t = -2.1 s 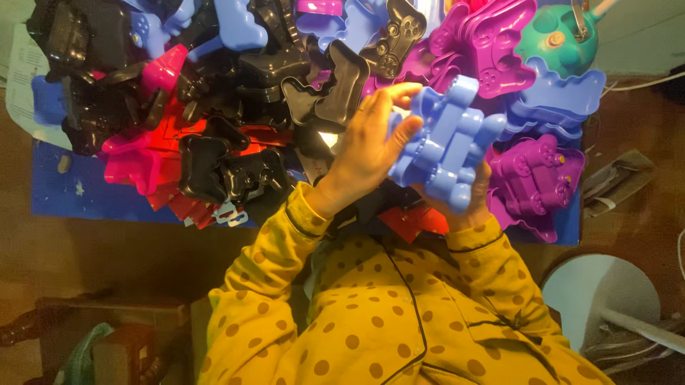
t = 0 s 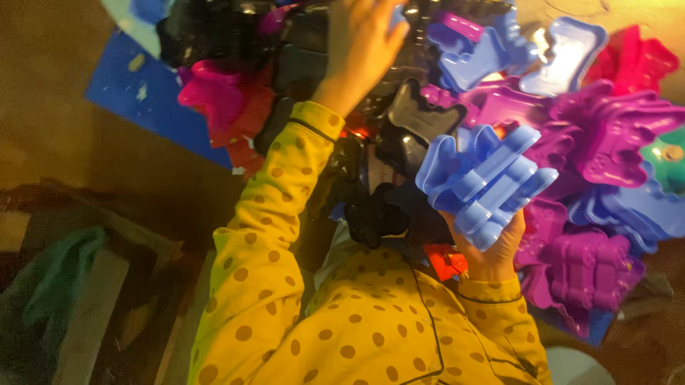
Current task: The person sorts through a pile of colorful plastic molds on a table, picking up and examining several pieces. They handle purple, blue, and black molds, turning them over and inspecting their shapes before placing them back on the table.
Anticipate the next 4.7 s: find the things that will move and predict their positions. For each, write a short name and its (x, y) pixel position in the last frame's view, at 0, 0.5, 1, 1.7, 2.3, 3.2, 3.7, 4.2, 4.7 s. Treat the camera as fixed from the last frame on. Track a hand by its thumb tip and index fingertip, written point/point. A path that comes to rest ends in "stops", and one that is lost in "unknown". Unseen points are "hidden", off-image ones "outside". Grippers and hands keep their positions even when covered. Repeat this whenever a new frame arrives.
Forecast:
stack of light blue controller molds: (485, 182) (506, 187) (503, 197) (518, 226) (527, 228) (528, 224) (517, 256) (519, 274) (567, 323)
light blue controller mold: (397, 15) (391, 10) (492, 119) hidden hidden hidden hidden hidden hidden
light blue controller mold: (471, 59) (471, 59) (471, 59) (471, 59) (481, 64) (531, 97) (528, 251) (531, 271) (585, 319)
right hand: (524, 198)/(489, 166) (545, 204)/(509, 172) (536, 197)/(498, 161) (556, 231)/(520, 190) (575, 222)/(541, 178) (558, 228)/(526, 189) (531, 248)/(497, 209) (545, 277)/(525, 233) (619, 334)/(599, 289)

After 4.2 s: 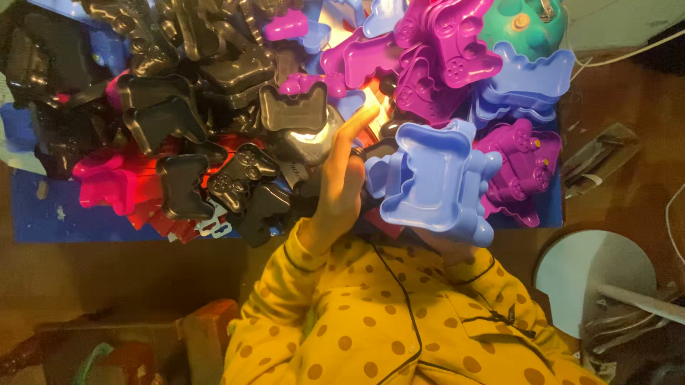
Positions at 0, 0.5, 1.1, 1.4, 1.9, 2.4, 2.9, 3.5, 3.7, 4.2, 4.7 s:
stack of light blue controller molds: (441, 184) (510, 205) (562, 180) (594, 141) (552, 77) (453, 83) stops
light blue controller mold: (426, 176) (505, 194) (559, 164) (583, 116) (509, 65) hidden hidden hidden hidden hidden hidden
stack of purple controller molds: (449, 48) (449, 48) (435, 54) (414, 56) (399, 54) (377, 47) (364, 88) stops
black controller front shell with buttons: hidden hidden hidden hidden hidden hidden hidden (349, 167) (349, 167) (365, 171) (394, 182)
black controller back shell: hidden hidden hidden hidden hidden hidden hidden (330, 190) (330, 190) (343, 182) (376, 192)
left hand: (360, 160)/(371, 114) (469, 80)/(512, 40) (451, 112)/(477, 72) (432, 126)/(443, 72) (410, 118)/(419, 63) (384, 116)/(396, 66) (421, 203)/(411, 146) (351, 230)/(313, 183) (371, 221)/(317, 173) (381, 216)/(308, 170) (405, 229)/(368, 174)
right hand: (453, 174)/(423, 145) (551, 190)/(519, 159) (576, 184)/(544, 157) (607, 153)/(571, 128) (600, 69)/(554, 66) (516, 76)/(498, 52) (502, 162)/(500, 108) (375, 214)/(378, 171) (361, 216)/(371, 159) (387, 197)/(386, 155) (395, 186)/(391, 160)

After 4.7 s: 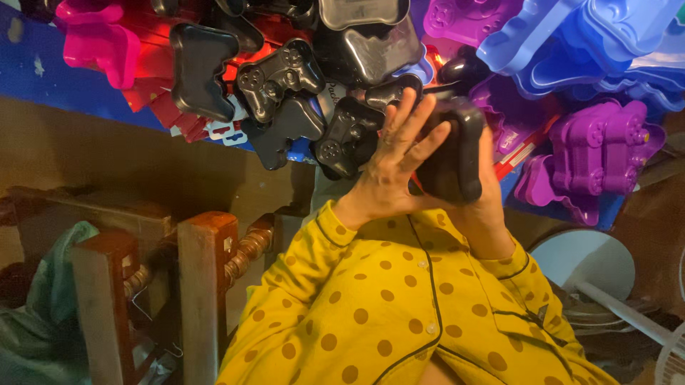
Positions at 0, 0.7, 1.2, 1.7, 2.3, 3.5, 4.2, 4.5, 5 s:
black controller front shell with buttons: (462, 144) (483, 129) (484, 125) (490, 134) (482, 138) (465, 147) (473, 148) (494, 148) (475, 179)
black controller back shell: (444, 152) (451, 123) (459, 121) (463, 128) (457, 130) (458, 129) (447, 132) (480, 141) (470, 181)
left hand: (452, 200)/(446, 127) (437, 170)/(435, 101) (442, 170)/(442, 104) (437, 174)/(445, 112) (465, 184)/(439, 105) (413, 155)/(408, 92) (445, 159)/(423, 96) (429, 148)/(409, 93) (421, 172)/(414, 119)
right hand: (461, 149)/(461, 115) (462, 184)/(511, 109) (461, 175)/(508, 112) (461, 177)/(512, 123) (435, 174)/(498, 120) (482, 168)/(491, 131) (469, 159)/(482, 121) (519, 130)/(507, 131) (491, 151)/(493, 150)

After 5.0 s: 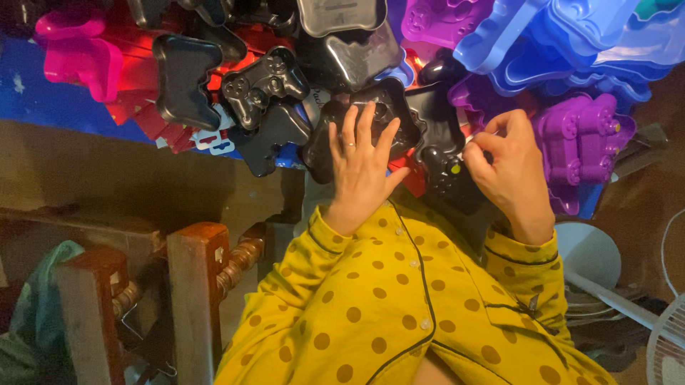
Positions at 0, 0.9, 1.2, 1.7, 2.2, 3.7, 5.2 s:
black controller front shell with buttons: (455, 169) (456, 153) stops
black controller back shell: (453, 175) (450, 159) hidden hidden hidden hidden hidden
black controller back shell: (334, 139) (384, 80) (395, 93) (425, 129) (418, 113) (399, 132) (418, 135)
black controller front shell with buttons: (387, 115) (387, 115) (387, 115) (387, 115) (387, 115) (372, 118) (399, 138)
left hand: (406, 170)/(396, 119) (336, 110)/(350, 101) (349, 117)/(363, 112) (399, 155)/(404, 161) (392, 164)/(391, 158) (382, 160)/(365, 110) (411, 182)/(389, 129)
right hand: (471, 145)/(473, 144) (473, 133)/(476, 133) (469, 127)/(493, 104) (439, 125)/(466, 68) (443, 106)/(417, 83) (404, 153)/(423, 73) (418, 191)/(441, 97)

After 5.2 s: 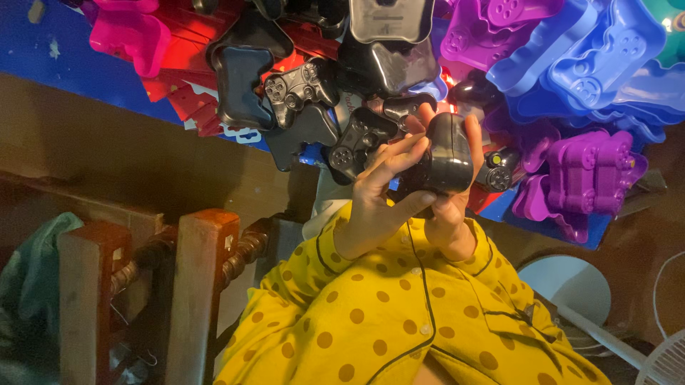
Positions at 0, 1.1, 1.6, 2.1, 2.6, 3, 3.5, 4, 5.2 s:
black controller back shell: (458, 153) (410, 158) (408, 160) (490, 146) (492, 150) hidden hidden hidden hidden
black controller front shell with buttons: (437, 153) (410, 147) (408, 149) (492, 140) (491, 141) (493, 134) stops
black controller front shell with buttons: (359, 144) (359, 144) (359, 144) (359, 144) (359, 144) (355, 141) (362, 135) (359, 154) (394, 125)
left hand: (436, 197)/(423, 144) (405, 178)/(392, 129) (382, 180)/(367, 124) (413, 165)/(411, 131) (400, 163)/(405, 151) (359, 159)/(358, 138) (359, 166)/(347, 159) (334, 157)/(339, 148) (346, 155)/(346, 132)
right hand: (445, 206)/(473, 121) (445, 181)/(449, 125) (427, 179)/(447, 140) (490, 165)/(527, 150) (472, 166)/(487, 156) (377, 157)/(370, 139) (390, 139)/(383, 109) (375, 169)/(366, 126) (386, 155)/(378, 126)

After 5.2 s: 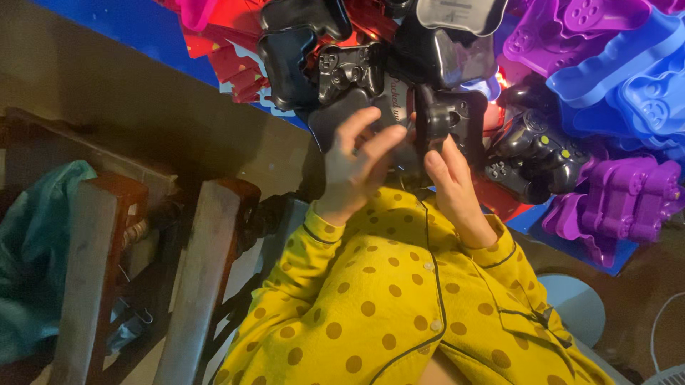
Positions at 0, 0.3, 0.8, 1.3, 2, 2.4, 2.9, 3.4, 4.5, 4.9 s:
black controller front shell with buttons: (449, 126) (453, 124) (458, 126) (448, 134) (418, 148) (423, 155) (427, 159) (510, 170) (581, 144) (581, 144)
black controller back shell: (394, 155) (426, 148) (406, 121) (426, 131) (402, 141) (421, 145) (428, 151) (511, 164) (574, 151) (574, 151)
black controller back shell: hidden hidden hidden hidden hidden hidden hidden (389, 158) (404, 151) (409, 159)
left hand: (387, 149)/(396, 126) (397, 164)/(419, 148) (414, 173)/(400, 98) (426, 186)/(420, 102) (423, 183)/(408, 118) (397, 177)/(389, 124) (386, 179)/(389, 134) (460, 183)/(459, 124) (396, 181)/(400, 141) (407, 182)/(401, 153)
right hand: (428, 155)/(422, 123) (435, 169)/(442, 121) (426, 169)/(452, 115) (430, 178)/(442, 120) (408, 169)/(442, 119) (447, 169)/(464, 123) (428, 191)/(454, 144) (504, 198)/(553, 172) (454, 186)/(448, 183) (431, 195)/(455, 153)

